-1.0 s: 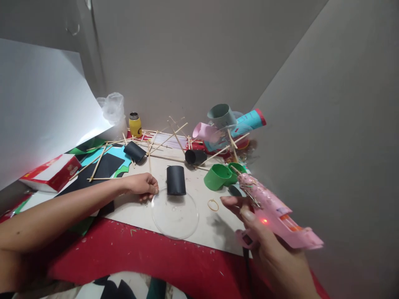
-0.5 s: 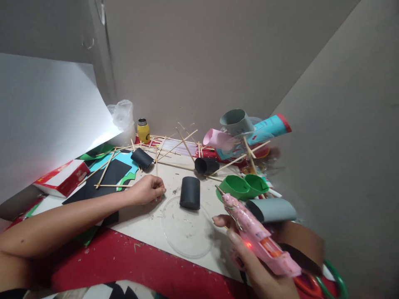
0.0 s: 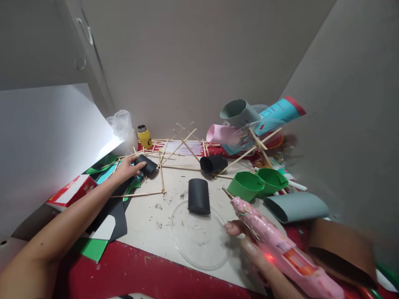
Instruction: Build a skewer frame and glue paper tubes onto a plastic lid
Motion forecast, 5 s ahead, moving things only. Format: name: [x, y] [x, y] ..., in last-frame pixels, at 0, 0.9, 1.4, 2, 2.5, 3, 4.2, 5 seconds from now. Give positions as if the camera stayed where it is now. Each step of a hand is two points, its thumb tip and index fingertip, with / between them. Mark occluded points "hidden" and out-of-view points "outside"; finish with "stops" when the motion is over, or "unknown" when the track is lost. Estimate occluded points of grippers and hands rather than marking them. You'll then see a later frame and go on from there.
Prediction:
pink hot glue gun: [274, 243] [267, 247] [274, 247] [282, 246] [288, 251] [276, 257] [263, 256] [264, 261]
black paper tube: [146, 166] [163, 190] [166, 216] [143, 263] outside [59, 265] [149, 171] [156, 199]
large white paper sheet: [50, 145] [95, 197] [79, 221] [70, 248] [111, 236] stops
left hand: [147, 163]/[145, 162] [157, 185]/[149, 192] [161, 207]/[152, 215] [124, 237]/[131, 231] [80, 279]/[99, 268] [24, 283]/[22, 277] [137, 167]/[136, 170] [186, 167]/[186, 163]
right hand: [240, 237]/[232, 216] [232, 242]/[225, 217] unknown

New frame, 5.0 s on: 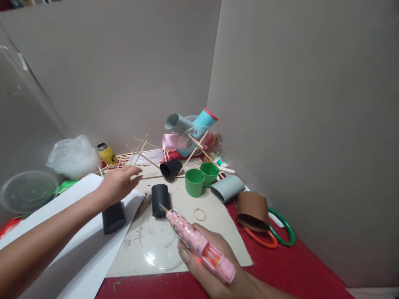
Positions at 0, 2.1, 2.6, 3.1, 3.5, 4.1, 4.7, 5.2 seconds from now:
pink hot glue gun: [196, 242] [227, 235] [243, 229] [265, 220] [270, 223] [203, 257] [193, 293] [209, 279]
black paper tube: [171, 169] [101, 200] [88, 202] stops
green paper tube: [195, 183] [195, 183] [195, 183] [198, 183] [185, 170] [135, 224] [130, 207] [134, 216]
clear plastic lid: [162, 241] [162, 241] [162, 241] [162, 241] [162, 241] [162, 241] [168, 239] [176, 236]
left hand: [142, 179]/[142, 176] [94, 204]/[92, 201] [77, 188]/[77, 187] [196, 194]/[194, 190] [177, 166]/[175, 177] [126, 218]/[125, 234] [118, 205]/[126, 212] [122, 210]/[127, 222]
right hand: [182, 259]/[188, 260] [194, 237]/[192, 233] unknown

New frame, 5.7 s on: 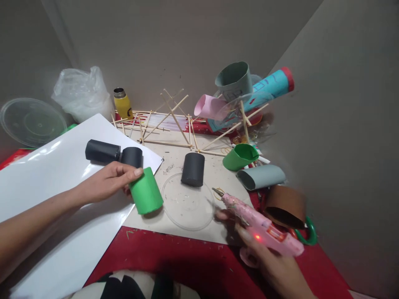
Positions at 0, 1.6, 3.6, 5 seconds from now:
pink hot glue gun: [259, 224] [256, 204] [263, 203] [190, 206]
green paper tube: [146, 192] [165, 143] [164, 150] [141, 187]
left hand: [145, 173]/[137, 194] [178, 234]/[173, 232] [163, 135]/[156, 133] [138, 164]/[125, 177]
right hand: [237, 226]/[227, 217] [236, 211]/[228, 196] [233, 205]/[228, 207] [180, 211]/[192, 218]

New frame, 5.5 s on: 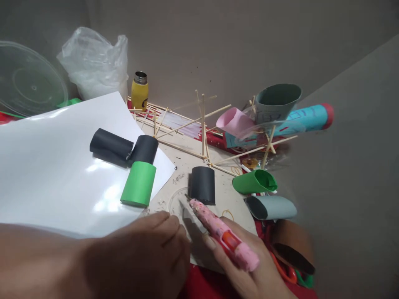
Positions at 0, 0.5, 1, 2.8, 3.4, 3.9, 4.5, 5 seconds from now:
pink hot glue gun: [223, 234] [217, 238] [203, 226] [200, 229] [201, 230] [202, 232] [206, 234] [212, 238]
left hand: [180, 260]/[181, 254] [174, 262]/[182, 238] [176, 262]/[182, 239] [179, 261]/[182, 241] [179, 263]/[183, 241] [178, 260]/[183, 241] stops
right hand: [206, 237]/[200, 231] [203, 244]/[199, 228] [190, 231]/[186, 217] [186, 233]/[186, 228] [186, 233]/[192, 240] [188, 237]/[196, 246] [191, 237]/[195, 243] [196, 241]/[192, 236]

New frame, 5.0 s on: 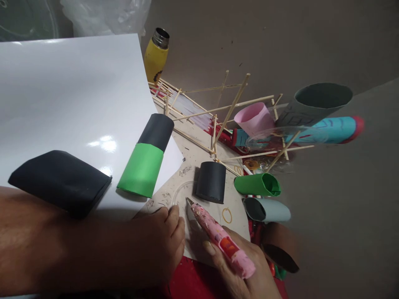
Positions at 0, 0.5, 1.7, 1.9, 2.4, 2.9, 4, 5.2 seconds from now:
pink hot glue gun: [221, 238] [226, 245] [213, 229] [214, 232] [227, 245] [300, 284] [209, 234] [279, 268]
black paper tube: [156, 131] [156, 131] [156, 131] [156, 131] [156, 131] [156, 131] [192, 120] [227, 196]
clear plastic lid: [194, 218] [194, 218] [194, 219] [194, 219] [194, 219] [207, 225] stops
left hand: [176, 258]/[186, 233] [176, 257]/[186, 234] [178, 257]/[184, 235] [177, 257]/[184, 235] [176, 259]/[186, 235] [240, 286]/[233, 249] [210, 86]/[190, 95] [237, 179]/[220, 177]
right hand: [205, 241]/[196, 233] [210, 247]/[206, 258] [196, 231]/[201, 243] [199, 235]/[203, 246] [211, 245]/[199, 230] [259, 268]/[245, 242] [200, 233]/[206, 243] unknown

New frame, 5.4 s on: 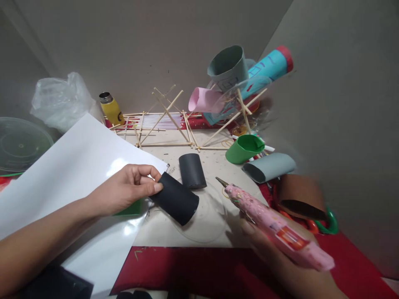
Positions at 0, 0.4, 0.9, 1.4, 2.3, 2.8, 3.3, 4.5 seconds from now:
pink hot glue gun: [274, 226] [245, 203] [234, 179] stops
black paper tube: [175, 198] [169, 191] [165, 187] [164, 184] [177, 187] [173, 184] [173, 185] [175, 188]
left hand: [165, 186]/[160, 190] [161, 179]/[159, 180] [158, 173]/[158, 173] [156, 170]/[155, 169] [170, 178]/[169, 175] [169, 177]/[167, 173] [170, 177]/[167, 173] [169, 213]/[181, 176]
right hand: [238, 219]/[225, 200] [232, 206]/[239, 208] [245, 214]/[249, 193] [183, 176]/[185, 150] [190, 171]/[187, 153] [191, 172]/[188, 153] [187, 200]/[178, 172] [218, 206]/[212, 185]

